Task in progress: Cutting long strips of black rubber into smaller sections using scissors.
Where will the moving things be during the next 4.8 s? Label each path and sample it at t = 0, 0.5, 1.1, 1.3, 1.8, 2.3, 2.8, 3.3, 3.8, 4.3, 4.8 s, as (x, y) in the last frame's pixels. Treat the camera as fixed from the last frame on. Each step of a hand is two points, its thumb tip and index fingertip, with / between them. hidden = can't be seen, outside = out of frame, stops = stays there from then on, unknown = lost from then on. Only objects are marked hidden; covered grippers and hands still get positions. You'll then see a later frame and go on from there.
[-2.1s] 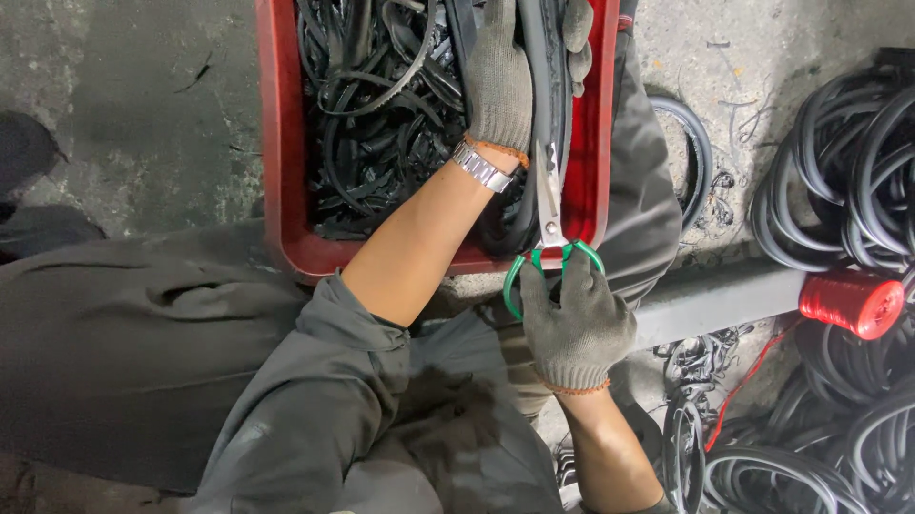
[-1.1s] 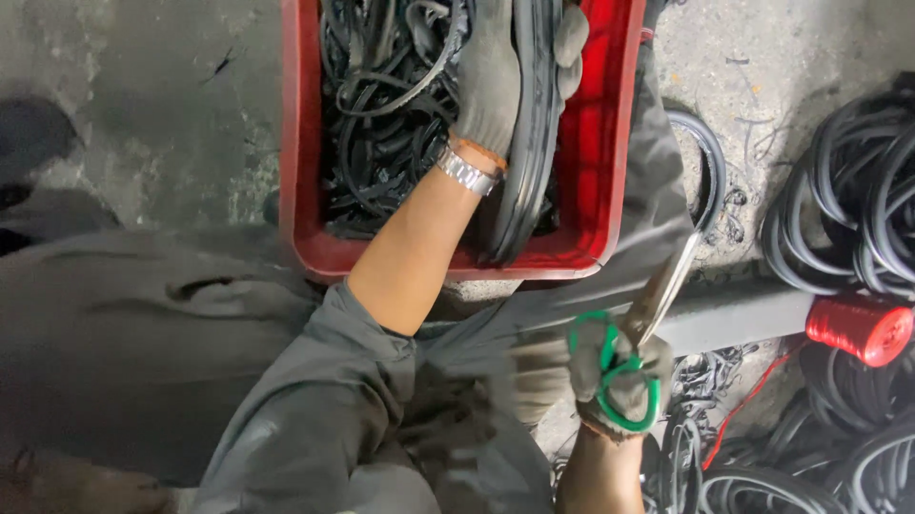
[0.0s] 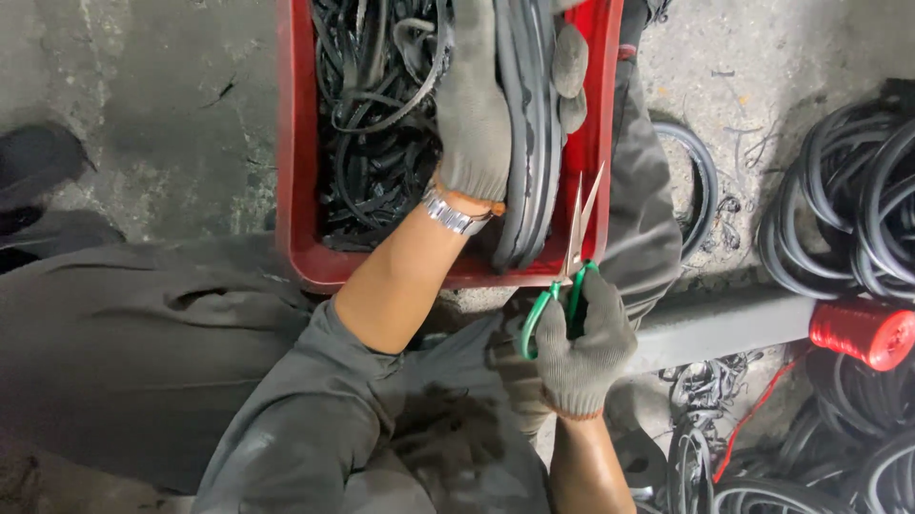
green-handled scissors: (570, 263) (544, 257) (512, 251) (518, 240) (520, 231) (528, 236) (531, 221) (534, 214) (533, 219) (532, 201) (551, 178)
black rubber ring: (533, 107) (470, 79) (480, 93) (488, 88) (494, 95) (499, 97) (501, 91) (497, 87) (496, 82) (489, 68) (507, 27)
left hand: outside/(574, 12) (406, 45)/(514, 38) (412, 33)/(508, 38) (430, 37)/(517, 39) (442, 40)/(510, 38) (448, 40)/(511, 56) (453, 33)/(531, 42) (448, 40)/(522, 45) (446, 33)/(529, 35) (438, 25)/(539, 36) (505, 67)/(536, 72)
right hand: (554, 297)/(583, 272) (528, 291)/(562, 269) (494, 281)/(541, 256) (499, 270)/(548, 246) (499, 262)/(543, 240) (512, 268)/(551, 244) (511, 255)/(553, 236) (518, 248)/(553, 236) (519, 253)/(547, 245) (516, 240)/(558, 221) unknown

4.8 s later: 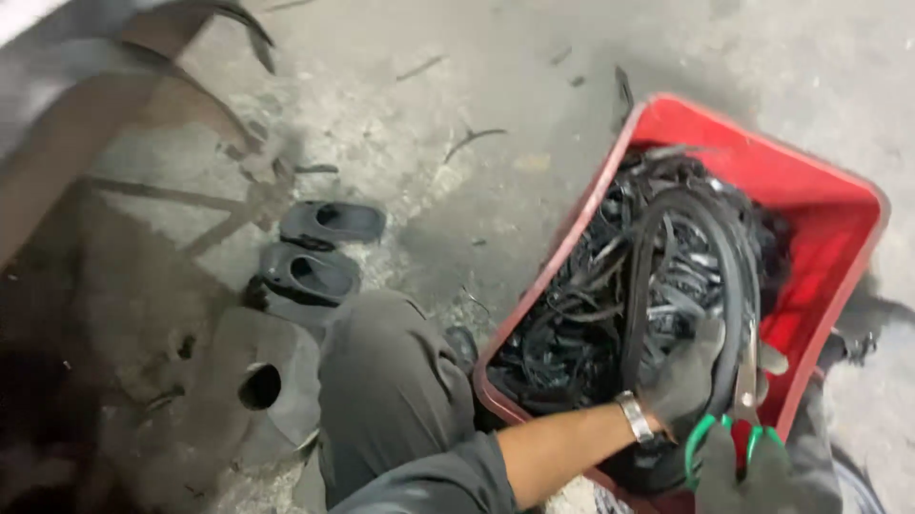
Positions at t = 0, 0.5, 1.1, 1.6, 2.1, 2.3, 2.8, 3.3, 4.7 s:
green-handled scissors: (724, 445) (737, 438) (724, 475) (714, 482) (693, 472) (694, 461) (695, 452) (706, 455) (717, 435)
black rubber ring: (722, 317) (729, 320) (725, 324) (712, 338) (726, 339) (728, 337) (725, 341) (729, 345) (733, 336)
left hand: (710, 341)/(733, 357) (708, 244)/(760, 243) (708, 280)/(764, 281) (699, 282)/(748, 310) (710, 284)/(748, 329) (710, 292)/(751, 325) (712, 287)/(747, 328) (716, 291)/(749, 330) (719, 292)/(752, 335)

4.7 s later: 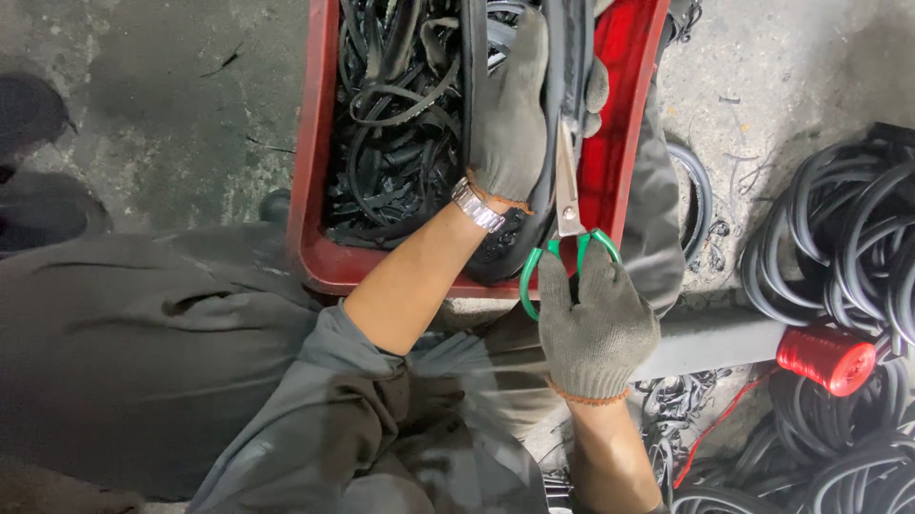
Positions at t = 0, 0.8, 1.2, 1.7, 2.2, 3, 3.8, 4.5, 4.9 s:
green-handled scissors: (569, 214) (566, 215) (565, 204) (571, 198) (571, 190) (582, 232) (552, 243) (557, 232) (560, 223)
black rubber ring: (563, 79) (566, 78) (561, 77) (563, 73) (565, 74) (587, 78) (577, 70) (575, 85) (575, 88)
left hand: (530, 13)/(586, 64) (531, 17)/(590, 53) (524, 19)/(598, 16) (523, 20)/(589, 35) (532, 15)/(600, 13) outside/(620, 4) (547, 15)/outside (553, 10)/(609, 41) (548, 29)/(600, 63)
right hand: (546, 252)/(572, 244) (542, 255)/(590, 229) (542, 241)/(580, 224) (556, 231)/(583, 219) (549, 228)/(586, 216) (581, 271)/(570, 262) (536, 273)/(559, 265) (533, 259)/(569, 254) (533, 250)/(569, 253)

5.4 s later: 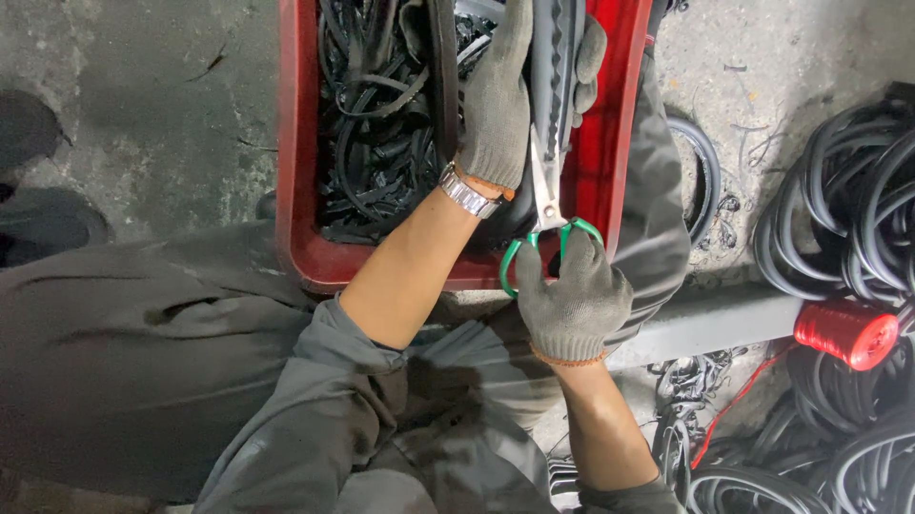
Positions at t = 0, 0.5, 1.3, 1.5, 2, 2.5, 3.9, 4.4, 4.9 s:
green-handled scissors: (549, 213) (557, 204) (558, 202) (556, 199) (558, 185) (564, 194) (561, 161) (562, 148) (557, 163)
left hand: outside/(581, 37) outside/(577, 44) outside/(580, 42) outside/(582, 38) outside/(594, 12) (532, 21)/(590, 17) (515, 18)/(590, 17) (514, 25)/(582, 20) outside/(555, 7)
right hand: (524, 240)/(563, 238) (538, 235)/(564, 239) (533, 236)/(567, 231) (531, 230)/(566, 227) (535, 219)/(569, 219) (538, 229)/(569, 227) (537, 201)/(575, 190) (539, 188)/(574, 183) (540, 201)/(566, 201)

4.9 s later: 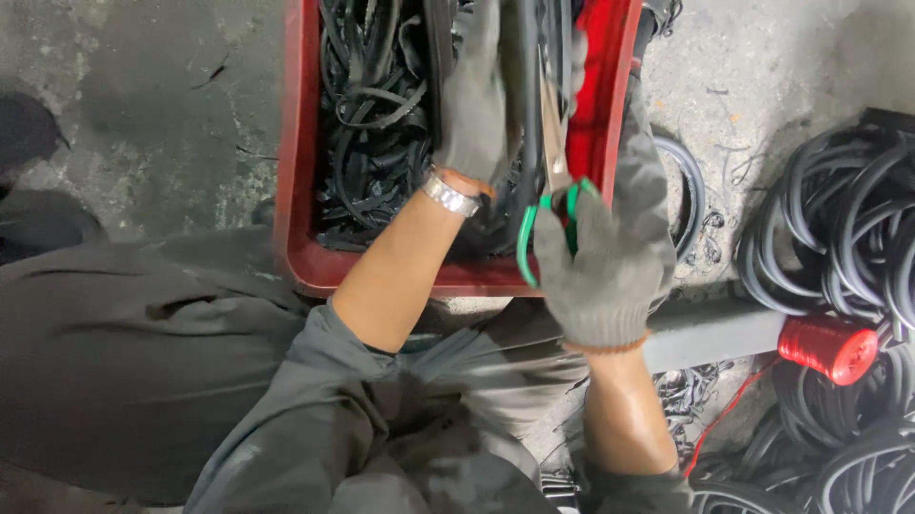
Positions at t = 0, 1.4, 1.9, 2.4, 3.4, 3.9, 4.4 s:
green-handled scissors: (556, 170) (557, 216) (559, 217) (564, 212) (575, 225) (572, 198) (565, 184)
black rubber ring: (540, 69) (563, 86) (558, 87) (568, 89) (572, 88) (573, 83) (563, 74)
left hand: outside/(556, 23) (545, 67)/(548, 20) (531, 32)/(560, 61) (552, 87)/(556, 37) (544, 70)/(559, 35) (548, 62)/(575, 49) (533, 38)/(593, 47)
right hand: (539, 206)/(564, 206) (531, 245)/(570, 235) (535, 248)/(568, 243) (538, 242)/(575, 233) (554, 252)/(577, 248) (546, 232)/(578, 230) (539, 218)/(572, 208)

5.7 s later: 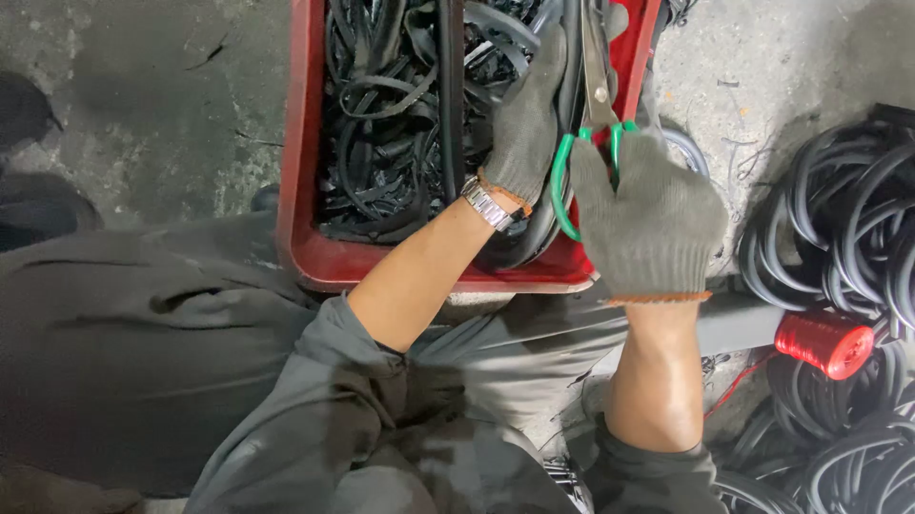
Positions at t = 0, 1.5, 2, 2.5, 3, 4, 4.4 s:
green-handled scissors: (599, 100) (650, 251) (554, 210) (543, 183) (557, 193) (588, 202) (569, 183)
black rubber ring: (572, 74) (674, 23) (586, 40) (565, 41) (567, 51) (573, 59) (591, 54)
left hand: (550, 39)/(598, 30) outside outside outside outside/(600, 9) outside/(605, 11) (566, 1)/(615, 52)
right hand: (583, 147)/(611, 170) (629, 285)/(612, 255) (523, 237)/(560, 233) (511, 214)/(564, 197) (528, 226)/(563, 216) (560, 227)/(571, 235) (537, 214)/(576, 213)

